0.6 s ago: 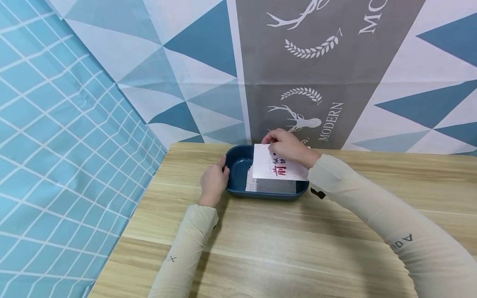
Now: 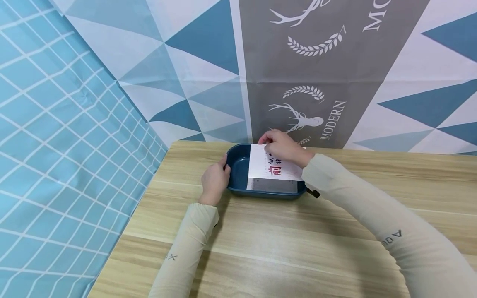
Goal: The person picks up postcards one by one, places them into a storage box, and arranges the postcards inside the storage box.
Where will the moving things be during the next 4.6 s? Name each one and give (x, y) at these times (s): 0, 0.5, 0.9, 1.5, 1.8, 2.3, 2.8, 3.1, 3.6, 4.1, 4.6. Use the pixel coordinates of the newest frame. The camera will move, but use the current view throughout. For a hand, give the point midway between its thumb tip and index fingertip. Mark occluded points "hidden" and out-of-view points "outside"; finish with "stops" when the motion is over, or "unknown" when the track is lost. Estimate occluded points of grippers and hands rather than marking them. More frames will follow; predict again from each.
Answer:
white postcard with red and black Chinese characters: (275, 163) (272, 165) (271, 167) (272, 172) (273, 174) (274, 176) (274, 177) (273, 177) (274, 177) (274, 177) hidden
right hand: (259, 147) (256, 148) (256, 151) (257, 156) (258, 159) (260, 161) (259, 162) (259, 163) (260, 167) (263, 169) unknown

